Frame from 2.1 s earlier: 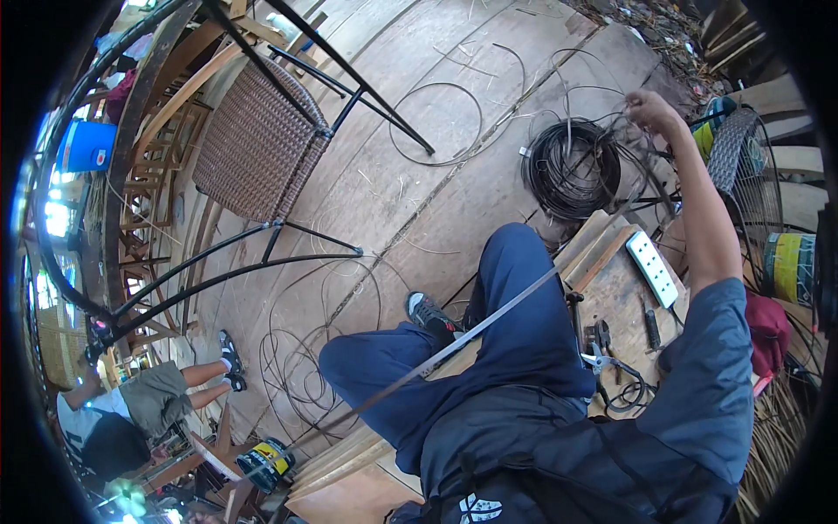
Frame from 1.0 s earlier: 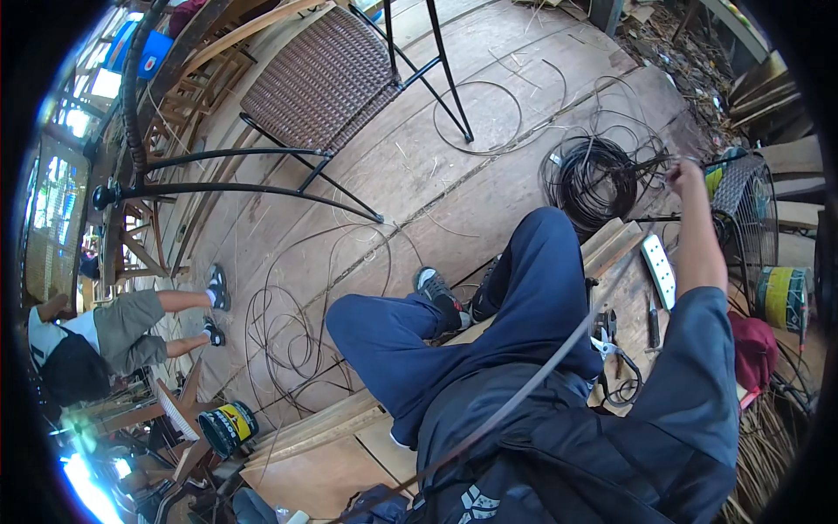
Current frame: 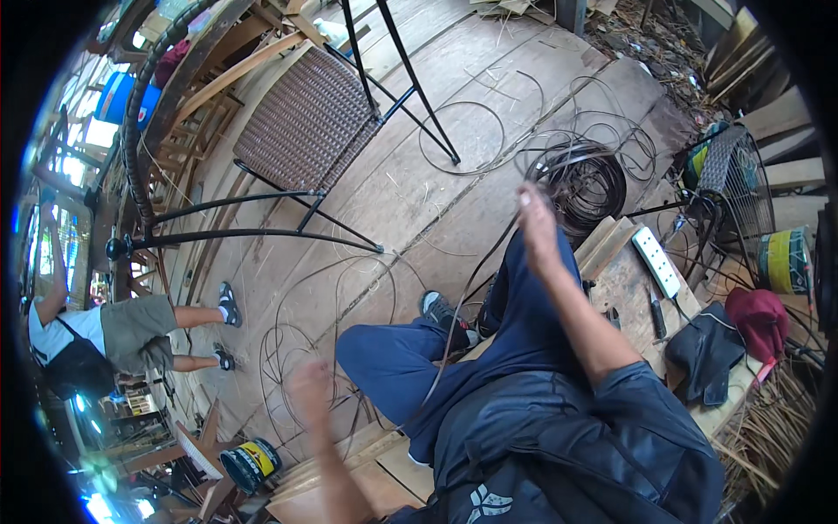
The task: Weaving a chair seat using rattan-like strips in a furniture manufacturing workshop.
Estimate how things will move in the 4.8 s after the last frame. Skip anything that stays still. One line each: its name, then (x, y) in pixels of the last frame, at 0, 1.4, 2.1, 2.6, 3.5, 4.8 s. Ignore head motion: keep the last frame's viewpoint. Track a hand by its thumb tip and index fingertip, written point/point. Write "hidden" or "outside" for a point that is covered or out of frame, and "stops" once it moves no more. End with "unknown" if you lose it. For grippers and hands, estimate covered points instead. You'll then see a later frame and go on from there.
long brown rattan strip: (461, 304) (463, 263) (465, 256) (379, 386) hidden (547, 204)
left hand: (317, 378)/(322, 371) (343, 350)/(359, 350) (133, 505)/(148, 497) unknown
right hand: (529, 195)/(524, 187) (541, 187)/(537, 181) (543, 183)/(540, 176) (575, 165)/(575, 165) (626, 145)/(622, 149) (563, 199)/(547, 195)

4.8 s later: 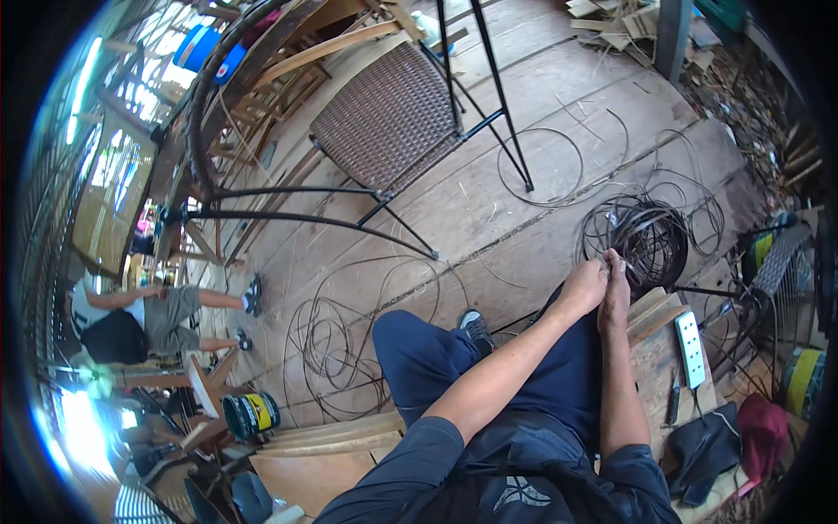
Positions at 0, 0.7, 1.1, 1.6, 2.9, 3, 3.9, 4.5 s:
long brown rattan strip: (608, 262) (590, 282) (575, 298) (556, 306) (522, 238) (520, 239) (506, 242) (513, 241)
left hand: (602, 271)/(600, 276) (586, 294)/(585, 299) (554, 326)/(556, 329) (515, 335)/(515, 342) (452, 247)/(455, 258) (447, 246)/(450, 258) (432, 245)/(432, 259) (431, 250)/(436, 258)
right hand: (624, 263)/(610, 251) (601, 264)/(596, 256) (600, 264)/(594, 255) (596, 279)/(597, 270) (636, 270)/(632, 268) (636, 264)/(634, 264) (612, 258)/(609, 256) (627, 251)/(629, 250)

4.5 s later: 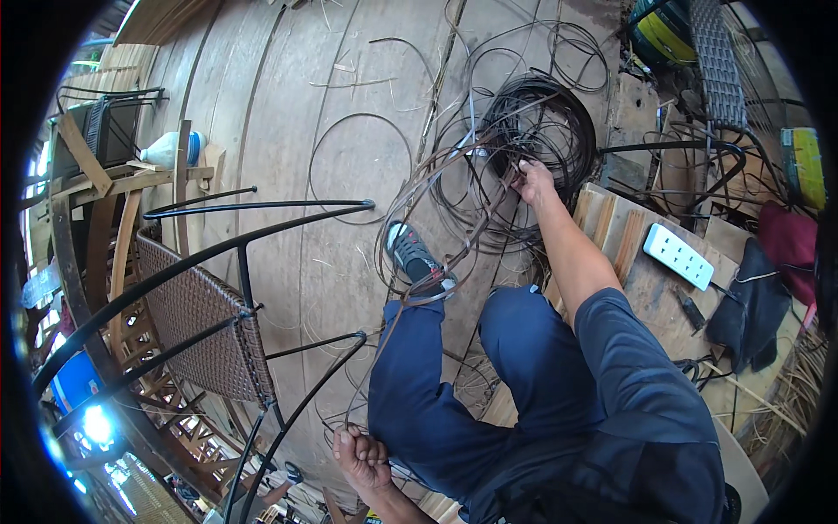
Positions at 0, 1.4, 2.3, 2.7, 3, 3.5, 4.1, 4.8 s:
long brown rattan strip: (397, 314) (491, 299) (511, 301) (513, 299) (484, 287) (495, 324) (491, 329) (478, 327)
left hand: (341, 434)/(352, 432) (472, 311)/(477, 318) (502, 345)/(514, 354) (493, 345)/(503, 352) (472, 337)/(480, 342) (474, 333)/(487, 339) (462, 342)/(471, 348) (462, 346)/(475, 354)
right hand: (518, 163)/(519, 158) (507, 356)/(506, 347) (528, 221)/(535, 215) (534, 237)/(539, 233) (541, 235)/(548, 235) (516, 389)/(510, 383) (506, 417)/(495, 415) (508, 389)/(496, 381)

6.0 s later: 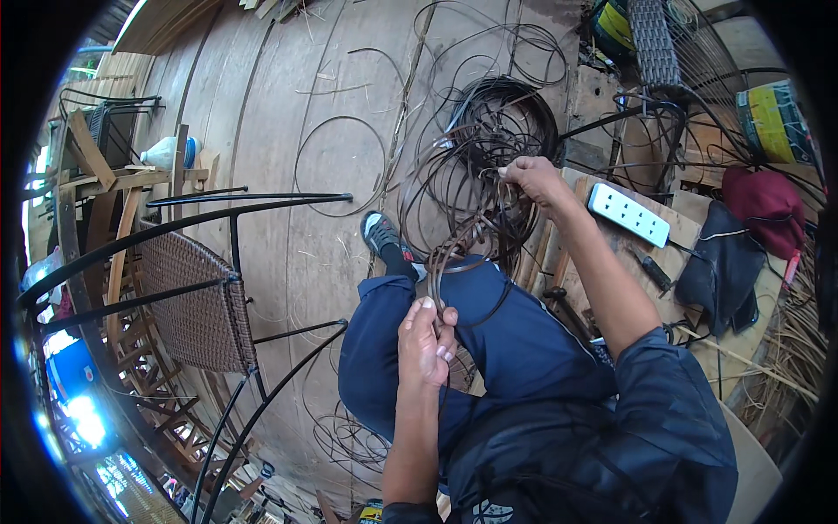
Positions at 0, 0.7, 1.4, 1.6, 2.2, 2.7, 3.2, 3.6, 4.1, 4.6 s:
long brown rattan strip: (439, 265) (447, 269) (376, 322) (345, 337) (416, 319) (489, 325) (431, 364) (432, 350) (444, 382) (481, 376)
metal snips with loop handles: (621, 344) (621, 344) (621, 344) (621, 344) (621, 344) (621, 344) (621, 344) (621, 344) (650, 323) (523, 282)
left hand: (430, 300)/(439, 309) (427, 307)/(437, 316) (307, 446)/(319, 445) (262, 481)/(270, 479) (415, 340)/(424, 341) (456, 380)/(465, 387) (412, 303)/(422, 311) (397, 377)/(416, 386) (402, 449)/(420, 457) (438, 471)/(454, 471)
right hand: (501, 172)/(508, 181) (713, 133)/(682, 124) (575, 109)/(569, 118) (566, 117)/(565, 124) (474, 356)/(456, 341) (500, 202)/(493, 213) (484, 458)/(479, 454) (617, 315)/(623, 290) (642, 324)/(647, 301) (487, 276)/(486, 281)

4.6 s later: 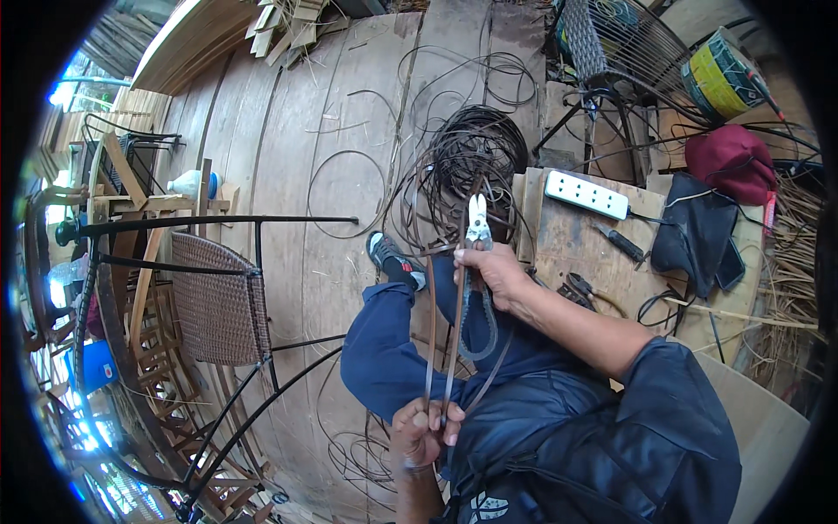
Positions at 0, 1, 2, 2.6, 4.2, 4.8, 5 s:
long brown rattan strip: (453, 334) (407, 297) (414, 319) (401, 332) (281, 510) (256, 385) (328, 333)
metal snips with loop handles: (478, 249) (502, 243) (483, 230) (479, 199) (623, 281) stops
left hand: (415, 419)/(433, 425) (364, 353)/(381, 364) (362, 402)/(382, 410) (367, 416)/(382, 425) outside/(184, 523) outside (326, 348)/(311, 365)
right hand: (456, 255)/(456, 261) (508, 228)/(503, 264) (470, 212)/(476, 241) (468, 195)/(475, 218) unknown

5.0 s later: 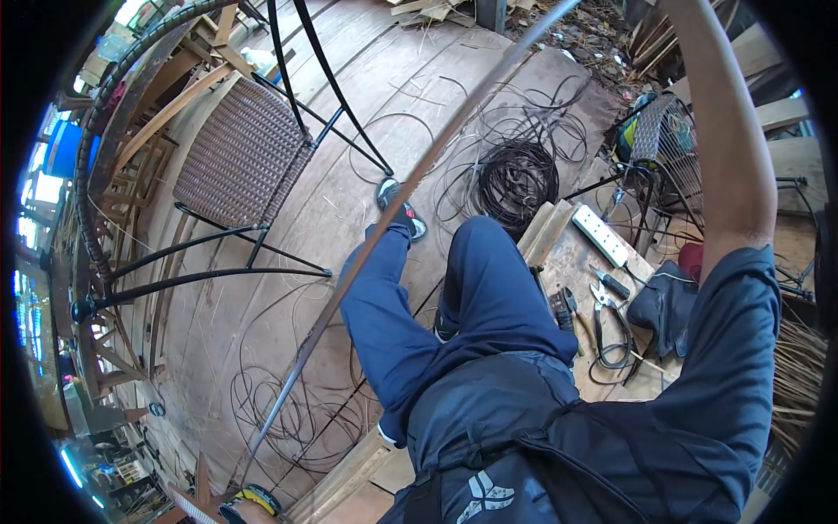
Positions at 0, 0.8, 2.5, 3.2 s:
long brown rattan strip: (399, 199) (431, 230) (613, 95) (274, 342)
left hand: (332, 245)/(309, 251) (299, 469)/(297, 466) (367, 379)/(368, 381) (303, 362)/(312, 361)

